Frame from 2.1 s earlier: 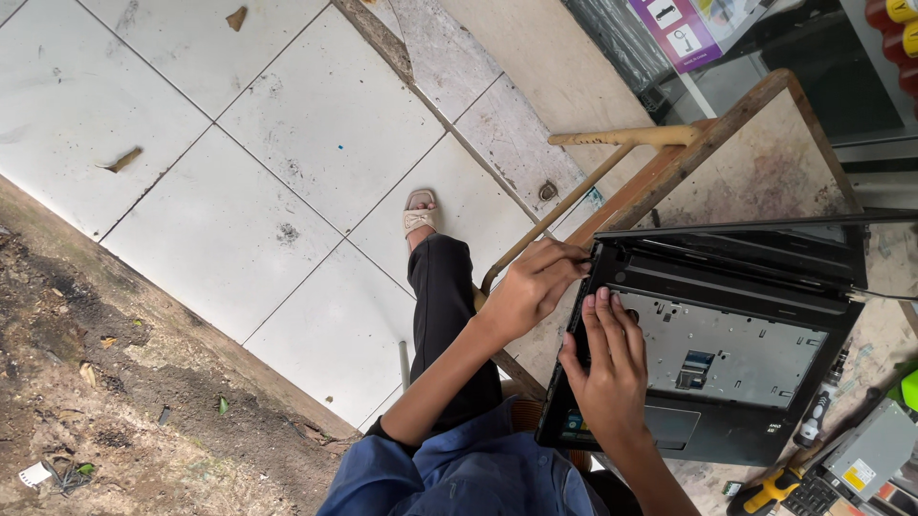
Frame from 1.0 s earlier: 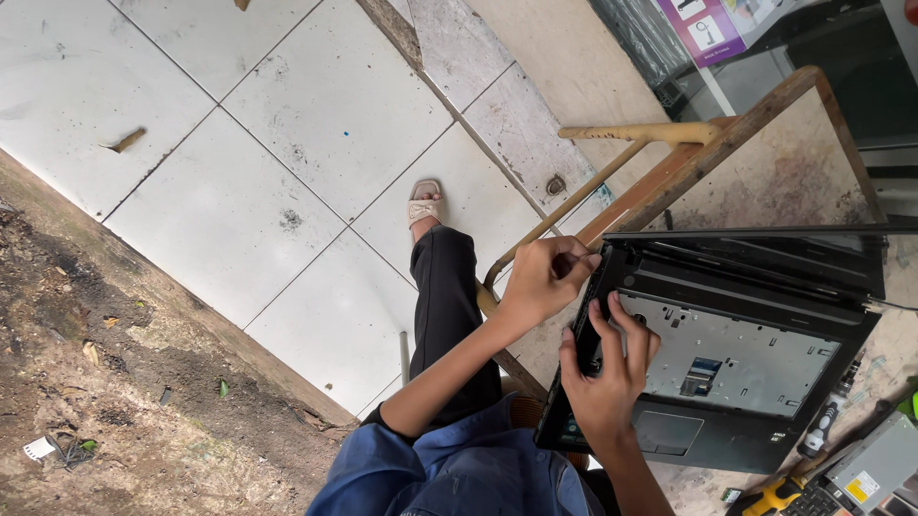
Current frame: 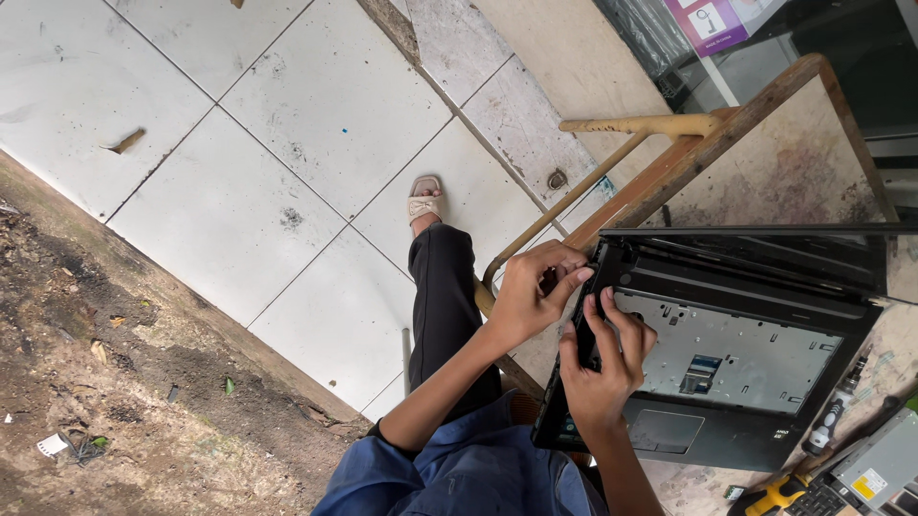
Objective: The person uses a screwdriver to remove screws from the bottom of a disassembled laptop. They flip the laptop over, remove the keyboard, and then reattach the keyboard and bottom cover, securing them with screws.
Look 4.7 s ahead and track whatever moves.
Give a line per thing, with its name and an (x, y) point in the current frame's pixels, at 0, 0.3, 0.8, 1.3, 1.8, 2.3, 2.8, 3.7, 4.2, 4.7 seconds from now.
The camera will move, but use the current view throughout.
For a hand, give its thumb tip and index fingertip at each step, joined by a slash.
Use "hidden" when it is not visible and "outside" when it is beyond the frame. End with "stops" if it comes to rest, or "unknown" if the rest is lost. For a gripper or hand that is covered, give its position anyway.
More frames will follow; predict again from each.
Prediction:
black laptop: (711, 347) (714, 344) (734, 344) (741, 353) (733, 337) (786, 373) (867, 441) (878, 442) (844, 400) (797, 374)
left hand: (593, 277)/(586, 281) (593, 262)/(585, 284) (596, 267)/(584, 280) (590, 266)/(581, 284) (589, 266)/(581, 285) (591, 269)/(581, 286) (594, 272)/(585, 289) (571, 331)/(594, 268) (579, 332)/(598, 280) (738, 389)/(722, 343)
right hand: (581, 326)/(589, 310) (580, 325)/(588, 308) (580, 324)/(589, 306) (582, 324)/(593, 309) (585, 325)/(586, 312) (582, 338)/(592, 317) (578, 418)/(605, 341) outside (880, 319)/(877, 320) (851, 328)/(855, 318)

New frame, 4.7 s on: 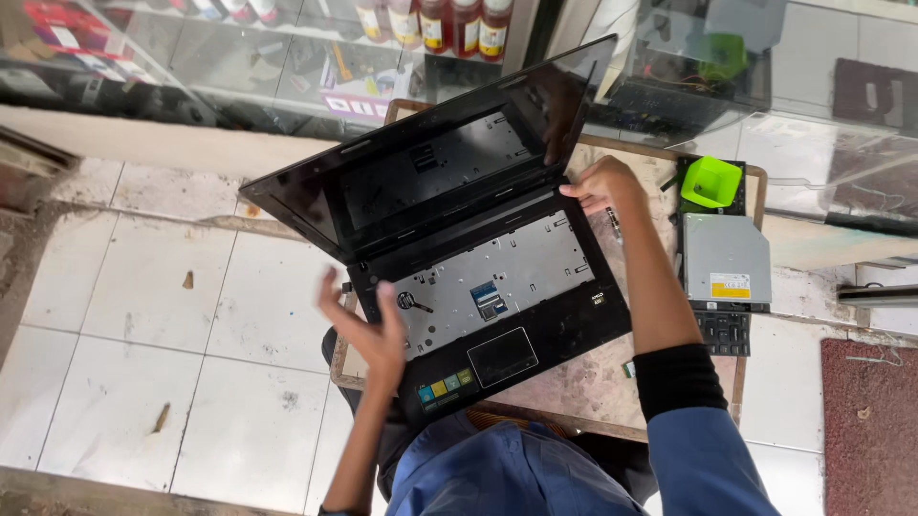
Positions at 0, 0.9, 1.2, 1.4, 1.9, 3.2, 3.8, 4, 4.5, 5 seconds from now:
black laptop: (470, 255) (482, 263) (477, 265) (476, 260) (482, 249) (508, 332) (514, 291) (513, 294) (518, 305) (520, 301)
left hand: (389, 291)/(337, 275) (502, 371)/(472, 321) (386, 350)/(321, 316) (336, 266)/(232, 233) (419, 402)/(479, 389) (375, 465)/(389, 416) (340, 344)/(365, 324) (411, 426)/(356, 365) (550, 367)/(525, 365) (519, 368)/(526, 356)
right hand: (562, 196)/(581, 186) (584, 248)/(584, 231) (565, 309)/(571, 296) (557, 380)/(561, 344) (598, 349)/(573, 330) (708, 439)/(713, 410) (746, 329)/(709, 317) (742, 364)/(731, 323) (560, 367)/(564, 354) (569, 366)/(556, 346)

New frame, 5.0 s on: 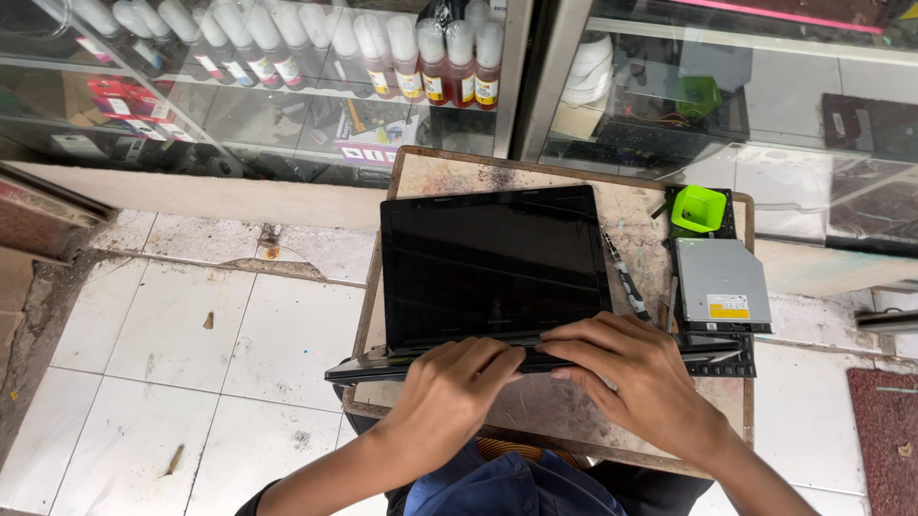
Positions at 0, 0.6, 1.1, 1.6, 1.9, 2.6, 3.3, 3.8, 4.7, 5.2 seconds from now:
black laptop: (505, 310) (505, 303) (527, 302) (537, 305) (521, 288) (510, 299) (506, 295) (505, 292) (494, 284) (491, 330)
left hand: (512, 379)/(518, 366) (529, 382)/(525, 349) (565, 370)/(559, 353) (657, 356)/(631, 349) (646, 322)/(633, 310) (366, 373)/(390, 341) (360, 351)/(385, 340) (354, 299)/(381, 321) (392, 279)/(379, 268) (384, 339)/(375, 317)
right hand: (558, 375)/(545, 358) (631, 368)/(633, 336) (709, 358)/(695, 337) (701, 353)/(682, 329) (674, 322)/(667, 312) (689, 330)/(711, 323) (626, 339)/(646, 308) (610, 349)/(611, 337) (590, 332)/(600, 301) (610, 359)/(605, 358)

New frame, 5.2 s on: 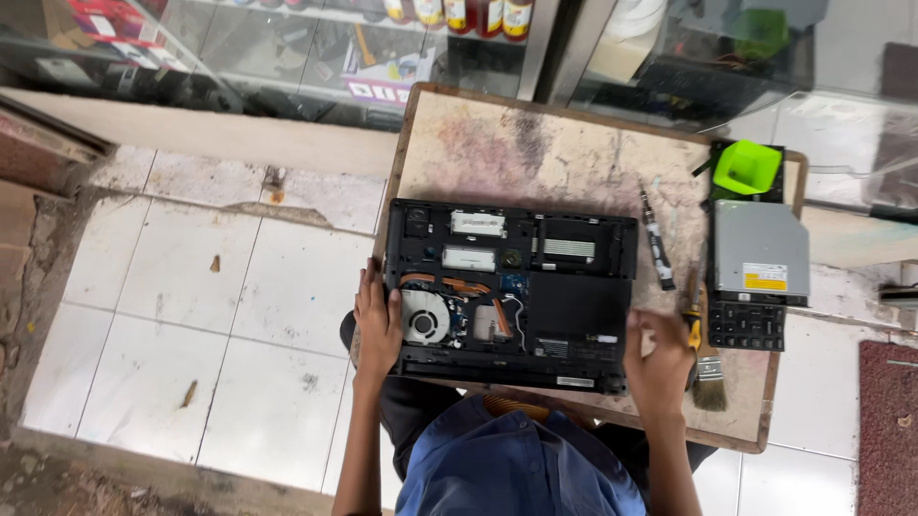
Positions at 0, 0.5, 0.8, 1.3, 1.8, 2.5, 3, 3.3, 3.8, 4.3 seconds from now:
yellow and black screwdriver: (694, 330) (694, 330) (694, 330) (690, 331) (679, 325) (682, 235) (623, 191) stops
small wireless card: (657, 362) (657, 362) (657, 362) (657, 362) (657, 362) (657, 362) (657, 362) (657, 362) (657, 362) (642, 351)
left hand: (394, 298)/(385, 274) (372, 339)/(371, 314) (402, 338)/(390, 312) (404, 332)/(391, 309) (402, 332)/(389, 309) (403, 325)/(390, 309) stops
right hand: (633, 330)/(627, 328) (624, 283)/(616, 325) (668, 306)/(651, 335) (672, 349)/(702, 334) (680, 339)/(696, 323) (670, 244)/(687, 226) (654, 212)/(671, 207) (684, 288)/(699, 268) (656, 380)/(677, 363) (644, 360)/(643, 350)

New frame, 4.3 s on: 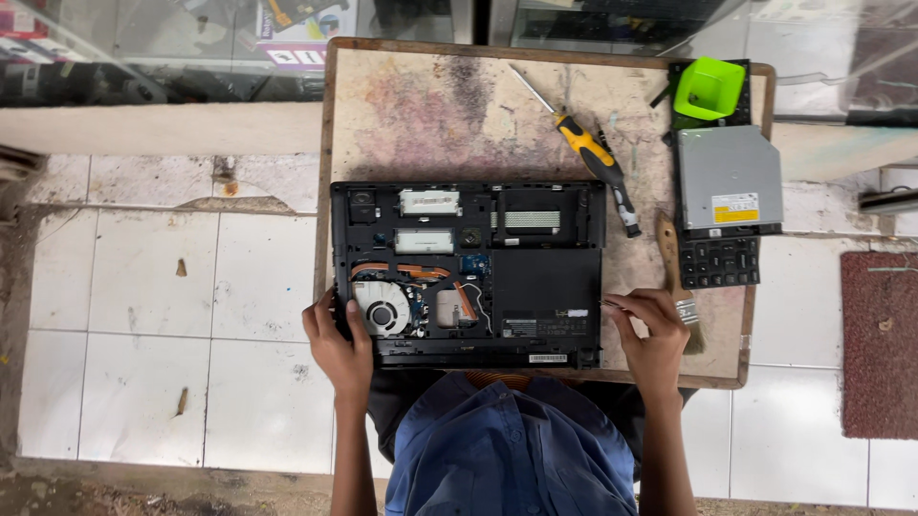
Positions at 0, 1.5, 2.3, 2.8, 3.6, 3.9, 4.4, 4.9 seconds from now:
small wireless card: (608, 304) (562, 292) (501, 337) (498, 231) (492, 250) (465, 258) stops
left hand: (350, 310)/(333, 298) (343, 312)/(322, 301) (480, 339)/(480, 328) (449, 325)/(459, 321) (437, 299)/(439, 287) (436, 300)/(440, 282) stops
right hand: (612, 312)/(609, 302) (572, 307)/(565, 291) (513, 354)/(513, 339) (500, 249)/(495, 225) (501, 252)/(493, 246) (477, 259)/(462, 255) (484, 258)/(471, 256) (480, 261)/(471, 260)

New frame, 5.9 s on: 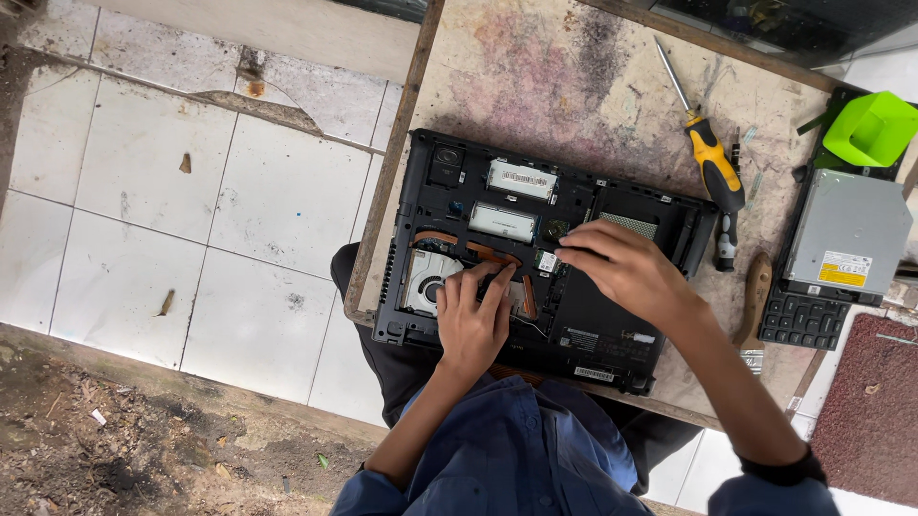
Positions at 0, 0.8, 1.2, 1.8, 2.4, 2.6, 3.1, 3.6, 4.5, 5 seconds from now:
left hand: (503, 295)/(516, 275) (502, 295)/(516, 273) (500, 293)/(515, 272) (503, 291)/(515, 271) (430, 315)/(436, 284) (361, 307)/(363, 284) (417, 302)/(384, 283) (429, 326)/(395, 311) (422, 327)/(387, 309) (443, 320)/(446, 298)
right hand: (576, 264)/(568, 267) (559, 269)/(558, 266) (559, 269)/(557, 265) (556, 262)/(557, 267) (599, 295)/(584, 277) (661, 324)/(662, 307) (648, 344)/(678, 320) (488, 302)/(487, 295) (490, 310)/(505, 307) (485, 309)/(505, 315)

